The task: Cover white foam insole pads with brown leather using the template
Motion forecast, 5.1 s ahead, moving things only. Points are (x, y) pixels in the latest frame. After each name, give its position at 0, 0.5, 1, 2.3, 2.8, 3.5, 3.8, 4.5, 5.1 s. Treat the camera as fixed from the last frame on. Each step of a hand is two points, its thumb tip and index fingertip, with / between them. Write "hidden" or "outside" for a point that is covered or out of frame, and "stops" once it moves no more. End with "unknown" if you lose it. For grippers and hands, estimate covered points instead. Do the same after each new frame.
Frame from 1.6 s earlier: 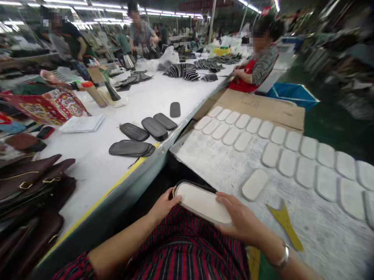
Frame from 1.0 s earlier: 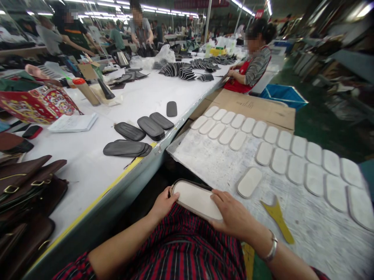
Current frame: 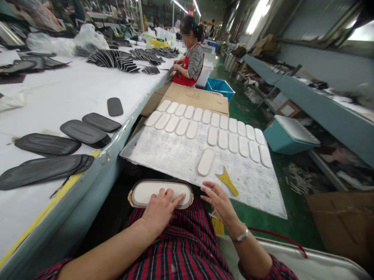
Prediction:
white foam pad with brown leather surround: (161, 194) (161, 194) (160, 193) (162, 196) (162, 197) (164, 198) (165, 199) (164, 202) (161, 197)
left hand: (174, 216)/(185, 194) (175, 218)/(184, 194) (174, 219)/(184, 193) (134, 190)/(137, 186) (129, 194)/(134, 188) (174, 189)/(182, 181) (175, 189)/(181, 182) (175, 191)/(182, 187) (150, 189)/(159, 183)
right hand: (207, 188)/(206, 184) (196, 196)/(196, 202) (191, 194)/(193, 201) (187, 194)/(193, 197) (187, 196)/(193, 199) (185, 190)/(179, 182) (185, 186)/(179, 183) (181, 198)/(181, 187) (167, 181)/(161, 183)

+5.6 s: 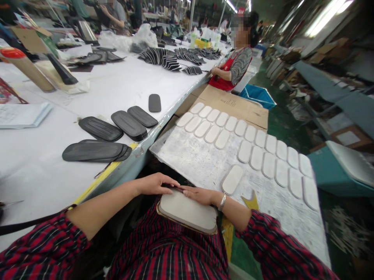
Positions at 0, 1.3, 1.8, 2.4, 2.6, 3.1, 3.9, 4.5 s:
white foam pad with brown leather surround: (187, 212) (189, 214) (190, 211) (189, 211) (189, 210) (183, 210) (170, 202) (187, 205)
left hand: (171, 195)/(181, 187) (182, 217)/(189, 198) (195, 246)/(198, 231) (197, 231)/(196, 232) (198, 225)/(198, 224) (168, 226)/(170, 210) (161, 214)/(161, 186) (167, 203)/(165, 185)
right hand: (184, 193)/(176, 187) (196, 197)/(192, 196) (212, 245)/(206, 238) (213, 234)/(210, 235) (214, 231)/(211, 218) (194, 232)/(199, 196) (164, 219)/(170, 183) (239, 204)/(241, 196)

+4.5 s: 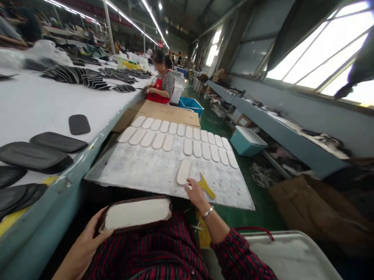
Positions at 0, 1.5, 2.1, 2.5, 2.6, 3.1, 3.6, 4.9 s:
white foam pad with brown leather surround: (138, 214) (138, 213) (134, 215) (136, 214) (136, 216) (134, 214) (139, 215) (149, 223)
yellow Y-shaped template: (206, 186) (178, 212) (173, 208) (178, 213) (175, 216) (174, 210) (171, 193) (133, 207)
left hand: (110, 223)/(106, 207) (156, 229)/(159, 199) (162, 229)/(163, 195) (163, 219)/(162, 191) (164, 227)/(164, 191) (165, 227)/(164, 189) (131, 212)/(127, 186) (103, 216)/(115, 210)
right hand: (184, 187)/(185, 181) (175, 204)/(180, 210) (168, 195)/(173, 201) (174, 199)/(178, 206) (174, 201)/(177, 207) (173, 199)/(175, 206) (167, 187)/(171, 191) (109, 209)/(123, 207)

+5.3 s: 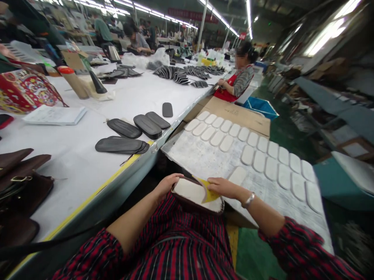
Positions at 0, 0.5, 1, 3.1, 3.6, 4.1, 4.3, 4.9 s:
yellow Y-shaped template: (210, 192) (207, 220) (173, 212) hidden hidden (263, 209) stops
brown oval leather piece: (119, 145) (119, 145) (119, 145) (118, 146) (117, 149) (47, 125) (145, 172) (201, 203)
left hand: (180, 181)/(185, 178) (175, 178)/(184, 176) (169, 168)/(185, 176) (139, 145)/(137, 140) (125, 136)/(122, 135) (32, 123)/(26, 118) (139, 173)/(140, 156) (176, 184)/(173, 191)
right hand: (205, 189)/(207, 192) (200, 223)/(201, 227) (167, 203)/(165, 208) unknown

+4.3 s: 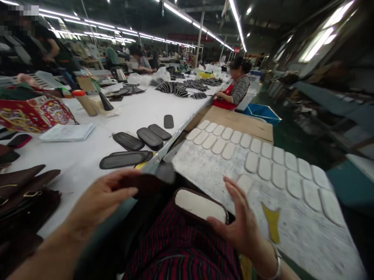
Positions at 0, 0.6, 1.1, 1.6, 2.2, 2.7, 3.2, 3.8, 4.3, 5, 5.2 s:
brown oval leather piece: (146, 184) (202, 206) (201, 204) stops
left hand: (138, 186)/(139, 169) (176, 195)/(174, 203) (175, 195)/(172, 203) (176, 195)/(172, 202) (177, 196)/(173, 202) (178, 195)/(172, 202) (179, 196)/(172, 204) (200, 210)/(201, 202) (213, 224)/(214, 212) (218, 225)/(224, 220) (216, 226)/(224, 221)
right hand: (211, 213)/(226, 183) (223, 209)/(217, 210) (220, 206)/(219, 212) (220, 206)/(220, 212) (219, 208)/(221, 214) (220, 207)/(222, 215) (221, 208)/(223, 215) (220, 209)/(222, 213) (230, 213)/(232, 226) (238, 210)/(234, 223) (237, 210)/(231, 210)

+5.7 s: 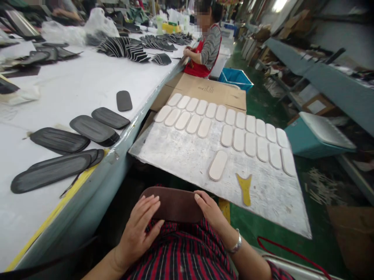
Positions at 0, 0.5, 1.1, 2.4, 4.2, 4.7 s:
brown oval leather piece: (172, 205) (170, 207) (165, 205) (168, 206) (120, 217) outside
left hand: (158, 219)/(161, 202) (148, 205)/(145, 193) (144, 214)/(142, 192) (139, 207)/(144, 194) (89, 213)/(113, 181) outside
right hand: (196, 195)/(192, 194) (190, 200)/(189, 197) (155, 226)/(156, 195) (139, 197)/(142, 179) (112, 225)/(113, 205) outside/(40, 270)

